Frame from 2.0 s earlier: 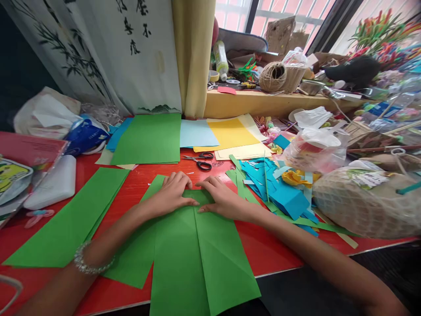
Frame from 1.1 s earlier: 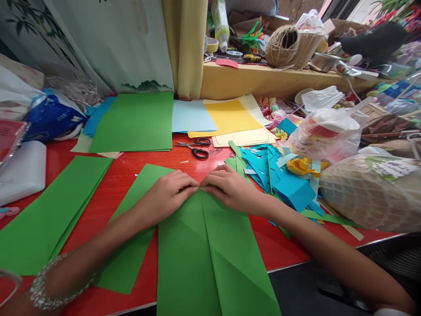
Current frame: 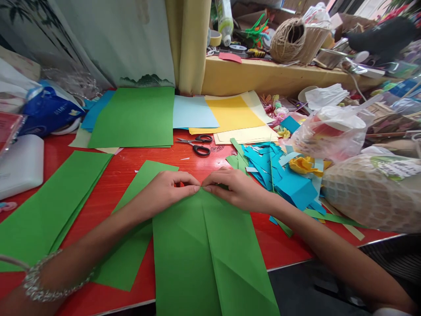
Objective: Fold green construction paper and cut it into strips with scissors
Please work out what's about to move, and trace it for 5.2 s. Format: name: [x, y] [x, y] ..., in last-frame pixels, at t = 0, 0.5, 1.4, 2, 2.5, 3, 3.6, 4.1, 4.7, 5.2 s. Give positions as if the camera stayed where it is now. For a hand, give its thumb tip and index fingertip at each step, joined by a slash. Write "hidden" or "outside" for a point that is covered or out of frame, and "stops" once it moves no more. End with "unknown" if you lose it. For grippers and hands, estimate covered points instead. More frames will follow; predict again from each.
creased green paper sheet: [208, 244] [208, 244] [209, 246] [208, 249] [208, 251] [209, 247] [207, 242] [208, 228] [213, 227] [207, 218]
left hand: [201, 187]/[201, 192] [199, 188]/[201, 192] [201, 189]/[201, 192] [198, 193]/[199, 199] [199, 193]/[201, 197] [192, 173]/[195, 174] [189, 191]/[194, 170] [191, 199]/[195, 180] [193, 199]/[194, 179] [197, 209]/[198, 180]
right hand: [207, 188]/[202, 193] [208, 190]/[203, 193] [208, 191]/[204, 195] [209, 195]/[203, 198] [208, 196]/[203, 199] [207, 184]/[205, 188] [206, 231]/[201, 186] [206, 194]/[198, 178] [206, 191]/[196, 176] [205, 193]/[201, 172]

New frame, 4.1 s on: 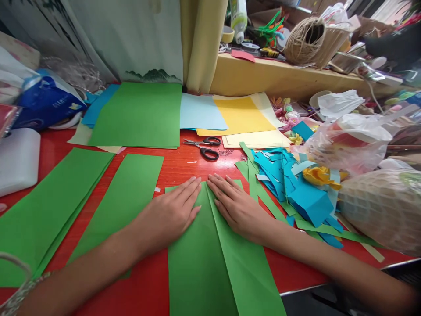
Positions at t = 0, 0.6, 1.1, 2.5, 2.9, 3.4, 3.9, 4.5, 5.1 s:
creased green paper sheet: [217, 241] [222, 241] [216, 230] [217, 226] [218, 227] [220, 227] [221, 228] [216, 219] [218, 219]
left hand: [198, 208]/[203, 187] [201, 208]/[202, 185] [204, 219]/[206, 187] [203, 211]/[203, 182] [207, 214]/[202, 182] [210, 215]/[201, 183] unknown
right hand: [215, 203]/[206, 184] [214, 200]/[204, 182] [213, 201]/[209, 177] [216, 194]/[213, 167] [210, 205]/[210, 176] stops

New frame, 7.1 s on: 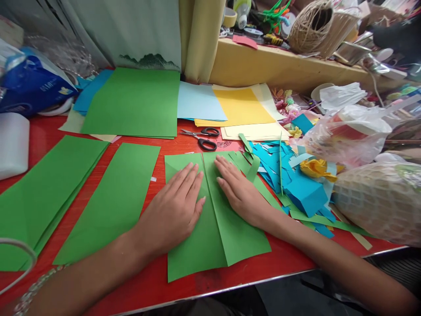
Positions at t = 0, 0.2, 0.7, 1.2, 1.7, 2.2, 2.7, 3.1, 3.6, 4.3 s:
creased green paper sheet: [212, 207] [213, 207] [213, 206] [213, 205] [208, 196] [208, 195] [208, 195] [206, 193] [205, 194] [200, 188]
left hand: [204, 202]/[204, 173] [203, 203]/[205, 173] [206, 207]/[201, 176] [209, 207]/[200, 176] [202, 197]/[201, 167] [209, 207]/[202, 174] [211, 208]/[199, 176] [206, 204]/[200, 172] [211, 210]/[200, 177] [199, 198]/[194, 166]

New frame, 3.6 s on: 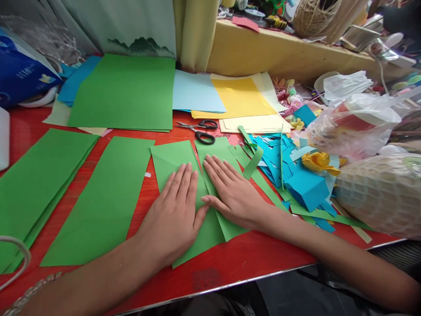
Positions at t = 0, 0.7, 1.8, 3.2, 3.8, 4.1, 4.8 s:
creased green paper sheet: [203, 190] [197, 184] [197, 185] [196, 181] [195, 183] [195, 183] [171, 182]
left hand: [209, 206]/[198, 172] [196, 194]/[190, 161] [202, 205]/[190, 172] [200, 206]/[192, 172] [198, 206]/[196, 174] [197, 206]/[194, 174] [196, 208]/[190, 175]

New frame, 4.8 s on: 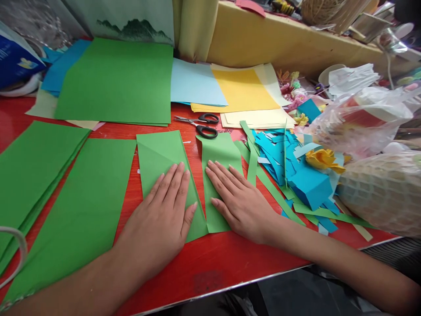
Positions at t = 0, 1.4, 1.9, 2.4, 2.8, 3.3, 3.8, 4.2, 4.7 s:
creased green paper sheet: [170, 180] [171, 199] [176, 196] [193, 189] [206, 184] hidden hidden hidden hidden
curled green paper half-sheet: hidden [223, 237] [223, 230] [225, 227] [230, 235] [249, 228] hidden hidden hidden
wide green paper strip: [84, 206] [107, 240] [114, 297] [169, 219] [184, 201] [229, 246] [244, 194] [230, 174] [228, 175]
left hand: [196, 208]/[190, 173] [114, 163]/[102, 158] [115, 197]/[102, 182] [166, 150]/[161, 145] [173, 150]/[162, 139] [208, 160]/[199, 156] [187, 122]/[188, 118] [142, 137]/[137, 114] [145, 148]/[144, 127]

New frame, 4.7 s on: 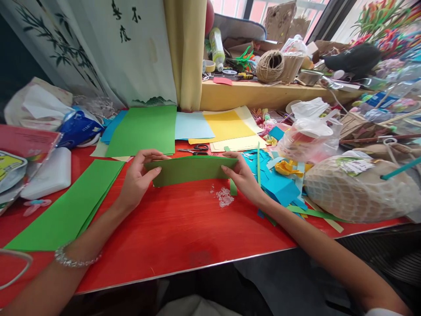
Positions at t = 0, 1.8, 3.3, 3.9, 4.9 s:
wide green paper strip: [192, 169] [182, 221] [183, 160] stops
stack of wide green paper strips: [71, 207] [150, 195] hidden hidden hidden
left hand: [161, 167]/[161, 157] [163, 177]/[163, 167] [160, 163]/[154, 146] [160, 164]/[155, 149] [162, 167]/[163, 161]
right hand: [224, 166]/[223, 156] [221, 182]/[221, 185] [211, 163]/[209, 151] [213, 160]/[208, 154] [213, 163]/[205, 159]

